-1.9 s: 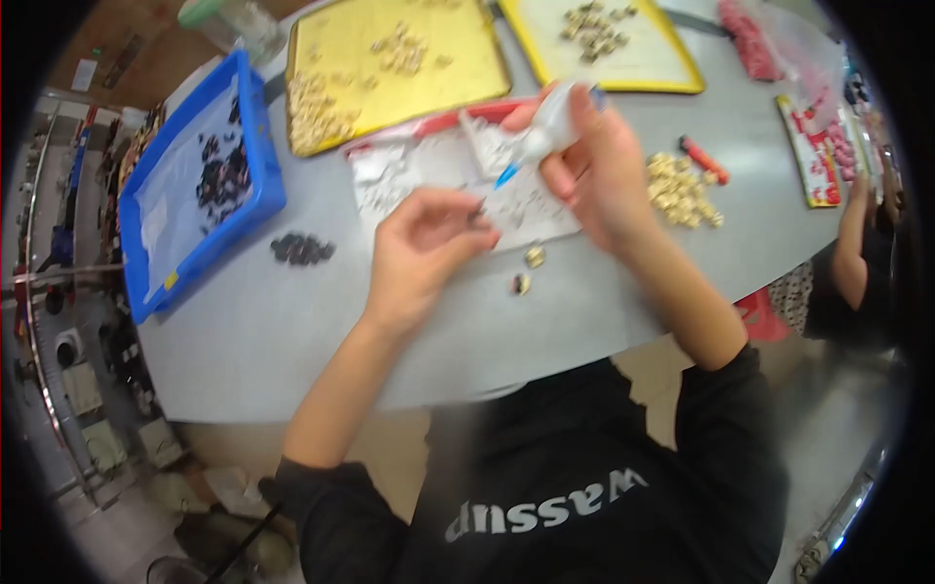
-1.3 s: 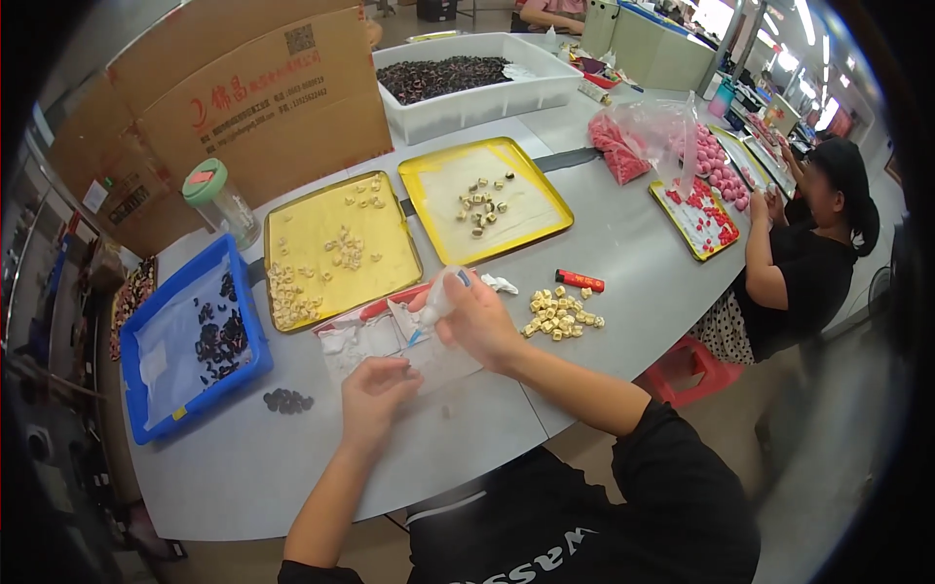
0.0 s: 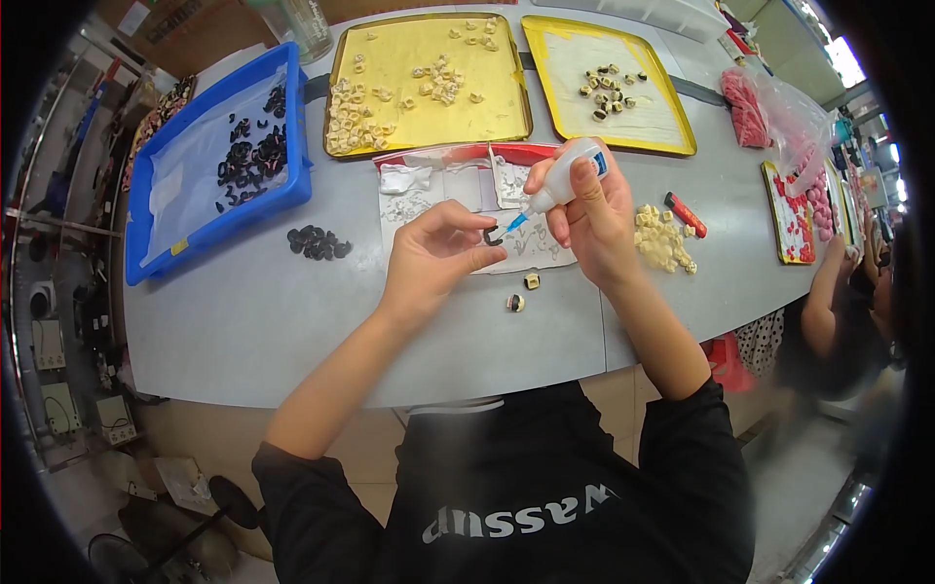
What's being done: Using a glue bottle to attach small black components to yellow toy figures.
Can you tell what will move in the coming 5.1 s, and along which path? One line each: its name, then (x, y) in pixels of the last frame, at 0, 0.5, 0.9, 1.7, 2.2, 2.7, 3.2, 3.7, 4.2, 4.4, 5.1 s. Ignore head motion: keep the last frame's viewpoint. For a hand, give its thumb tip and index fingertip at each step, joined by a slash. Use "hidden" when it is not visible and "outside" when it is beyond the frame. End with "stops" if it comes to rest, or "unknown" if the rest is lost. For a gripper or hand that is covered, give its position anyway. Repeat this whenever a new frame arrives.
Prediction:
glue bottle with blue nozzle: (566, 173) (566, 174) (571, 173) (569, 172) (500, 231) (477, 261) stops
small black C-shaped component: (491, 235) (490, 236) (491, 236) (490, 233) (367, 163) (397, 178) (422, 185) (429, 175) (415, 174) (425, 180) (404, 206)
left hand: (502, 257)/(492, 230) (502, 258)/(492, 230) (502, 258)/(493, 229) (500, 255)/(493, 224) (389, 170)/(369, 150) (409, 187)/(395, 168) (438, 195)/(424, 172) (435, 186)/(422, 165) (428, 182)/(419, 167) (438, 190)/(429, 172) (420, 212)/(406, 192)

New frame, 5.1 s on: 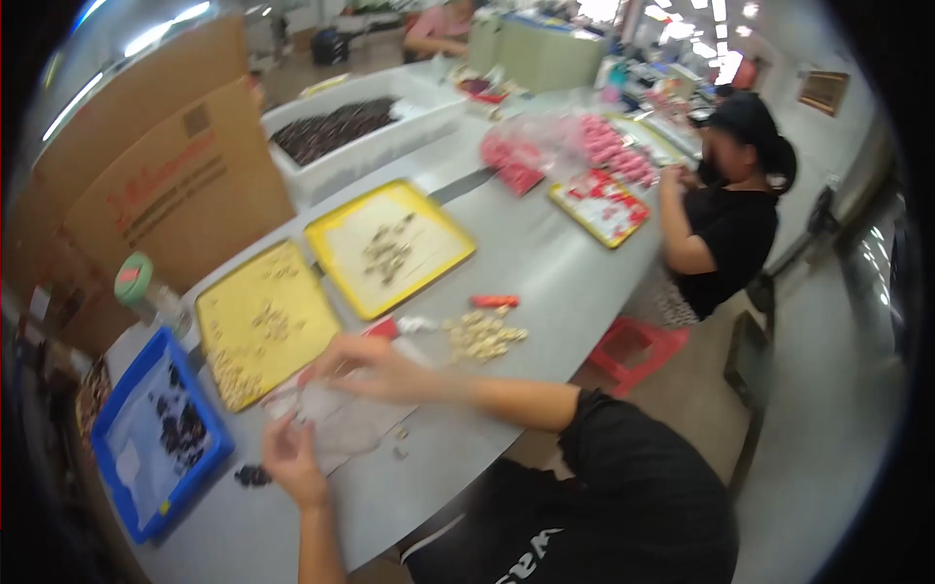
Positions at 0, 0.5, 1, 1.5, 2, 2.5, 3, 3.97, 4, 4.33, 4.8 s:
small black C-shaped component: (298, 420) (328, 414) (330, 415) (340, 420) (346, 427) (390, 456) (395, 473) (351, 438) (350, 437) (349, 440) (350, 429)
small yellow toy figure: hidden (332, 402) (332, 411) (344, 417) (350, 425) (393, 456) (398, 472) (350, 433) (350, 433) (348, 435) (349, 425)
left hand: (310, 419)/(294, 410) (343, 420)/(319, 403) (348, 423)/(324, 405) (355, 428)/(334, 410) (363, 433)/(341, 417) (398, 459)/(381, 450) (413, 476)/(391, 471) (353, 443)/(345, 415) (352, 443)/(345, 414) (348, 444)/(346, 418) (350, 433)/(345, 409)
right hand: (335, 387)/(327, 375) (351, 405)/(339, 394) (350, 412)/(339, 406) (349, 419)/(333, 400) (357, 425)/(346, 390) (405, 461)/(376, 413) (410, 475)/(373, 427) (364, 440)/(340, 427) (364, 440)/(340, 426) (361, 441)/(341, 428) (364, 420)/(344, 414)

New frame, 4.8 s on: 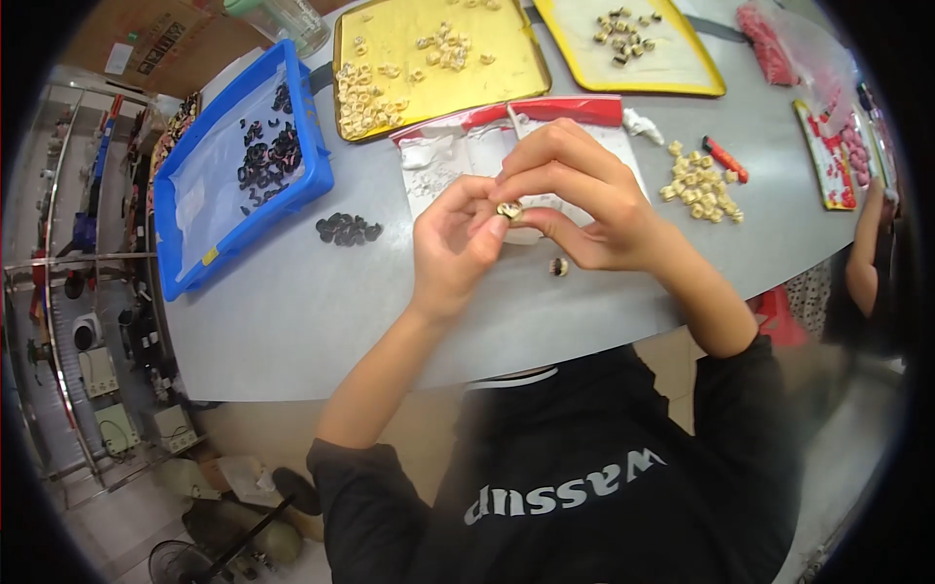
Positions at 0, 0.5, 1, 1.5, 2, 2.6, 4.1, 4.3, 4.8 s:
small black C-shaped component: (508, 216) (589, 229) (592, 259) stops
small yellow toy figure: (510, 210) (589, 229) (592, 259) stops
left hand: (504, 223)/(507, 185) (416, 164)/(426, 149) (153, 292)/(147, 268) (291, 250)/(295, 240) (336, 229)/(321, 216) (319, 234)/(299, 223) unknown
right hand: (535, 211)/(517, 191) (598, 244)/(596, 224) (886, 348)/(893, 295) unknown

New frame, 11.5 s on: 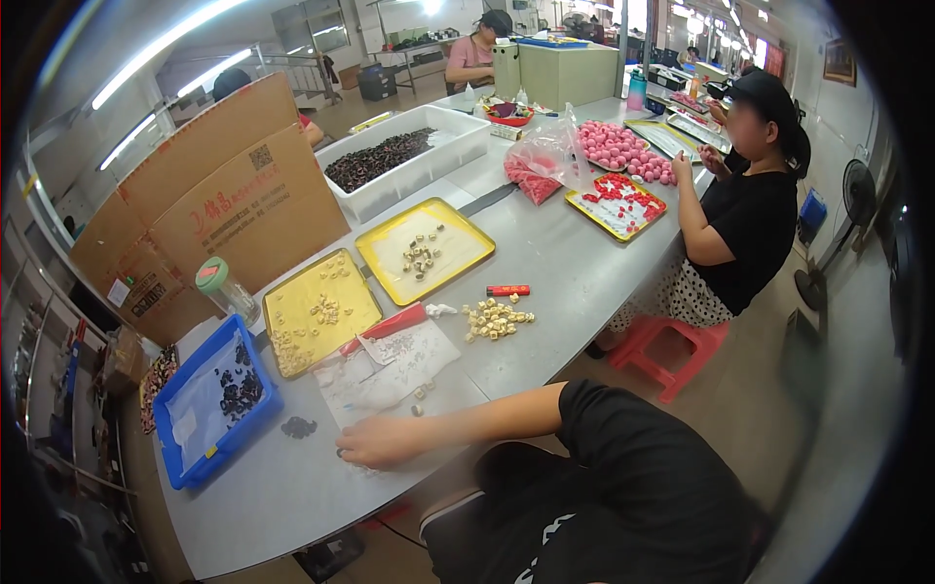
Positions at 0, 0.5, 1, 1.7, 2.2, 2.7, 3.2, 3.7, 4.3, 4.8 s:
glue bottle with blue nozzle: (383, 393) (383, 393) (383, 393) (383, 393) (381, 401) (373, 326) (394, 310) (387, 334) stops
small black C-shaped component: hidden hidden hidden (345, 452) (340, 450) (360, 423) (383, 393) stops
right hand: (368, 462)/(361, 455) (368, 461)/(343, 455) (367, 459)/(336, 448) (357, 457)/(343, 444) (394, 411)/(375, 395) (372, 325)/(365, 314) (395, 290)/(377, 302) (383, 310)/(380, 327) (382, 319)/(379, 331) (381, 319)/(381, 330)

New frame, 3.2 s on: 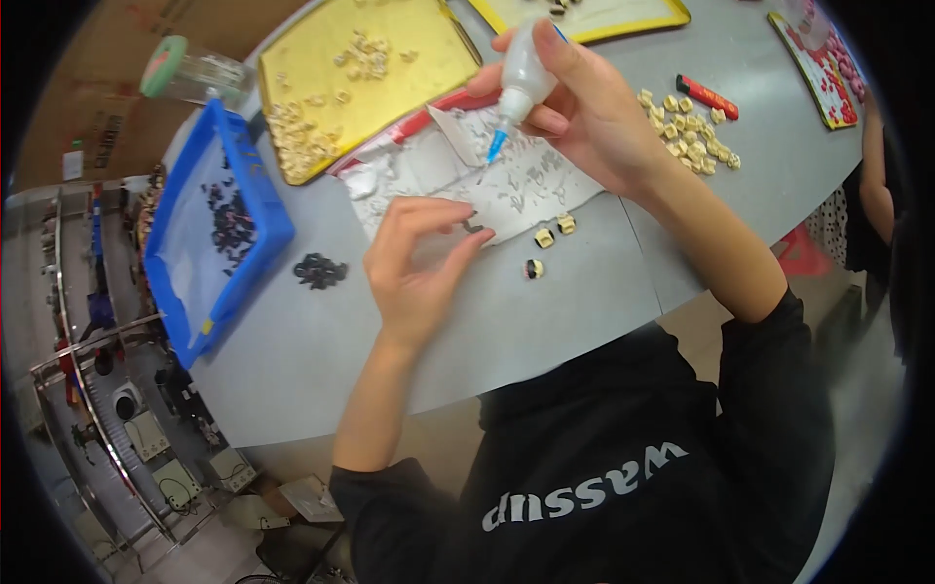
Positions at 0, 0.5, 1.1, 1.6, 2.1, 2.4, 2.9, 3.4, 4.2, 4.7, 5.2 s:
glue bottle with blue nozzle: (526, 70) (507, 123) (499, 130) (499, 128) (500, 125) (498, 123) (488, 127) (478, 131) (478, 232) stops
small black C-shaped component: (472, 226) (470, 231) (470, 232) (473, 232) (473, 233) (474, 234) (474, 236) (346, 207) (359, 206) (391, 205) (447, 226)
small yellow toy figure: hidden hidden hidden hidden hidden hidden hidden hidden hidden (622, 74) (477, 184)
left hand: (485, 235)/(463, 218) (493, 243)/(433, 207) stops
right hand: (548, 28)/(484, 47) (509, 69)/(486, 101) (500, 87)/(483, 107) (499, 88)/(486, 106) (503, 84)/(490, 103) (507, 76)/(495, 95) unknown

